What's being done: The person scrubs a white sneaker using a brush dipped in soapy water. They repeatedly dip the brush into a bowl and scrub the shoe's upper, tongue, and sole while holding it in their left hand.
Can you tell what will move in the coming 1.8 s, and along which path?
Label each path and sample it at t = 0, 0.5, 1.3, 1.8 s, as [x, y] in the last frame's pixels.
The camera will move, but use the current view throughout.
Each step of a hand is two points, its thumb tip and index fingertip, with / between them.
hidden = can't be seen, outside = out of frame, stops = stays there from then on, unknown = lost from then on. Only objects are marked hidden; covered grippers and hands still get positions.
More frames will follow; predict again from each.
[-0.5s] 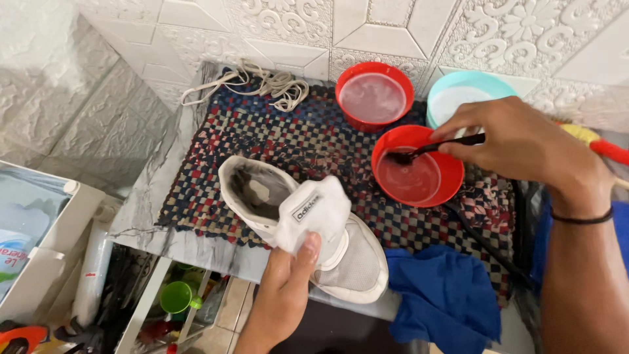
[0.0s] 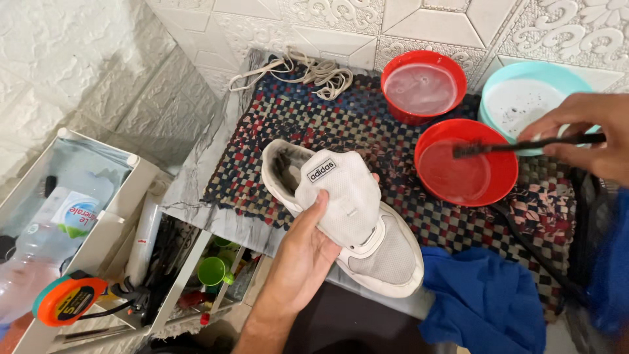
white Adidas sneaker: [342, 214] [335, 215] [314, 211] [325, 213]
small black scrubbing brush: [526, 146] [452, 145] [361, 230] [397, 215]
left hand: [324, 197]/[361, 175] [307, 196]/[346, 170] [286, 209]/[330, 176] [290, 209]/[335, 176]
right hand: [548, 156]/[525, 141] [483, 159]/[455, 150] [385, 246]/[358, 224] [406, 253]/[395, 245]

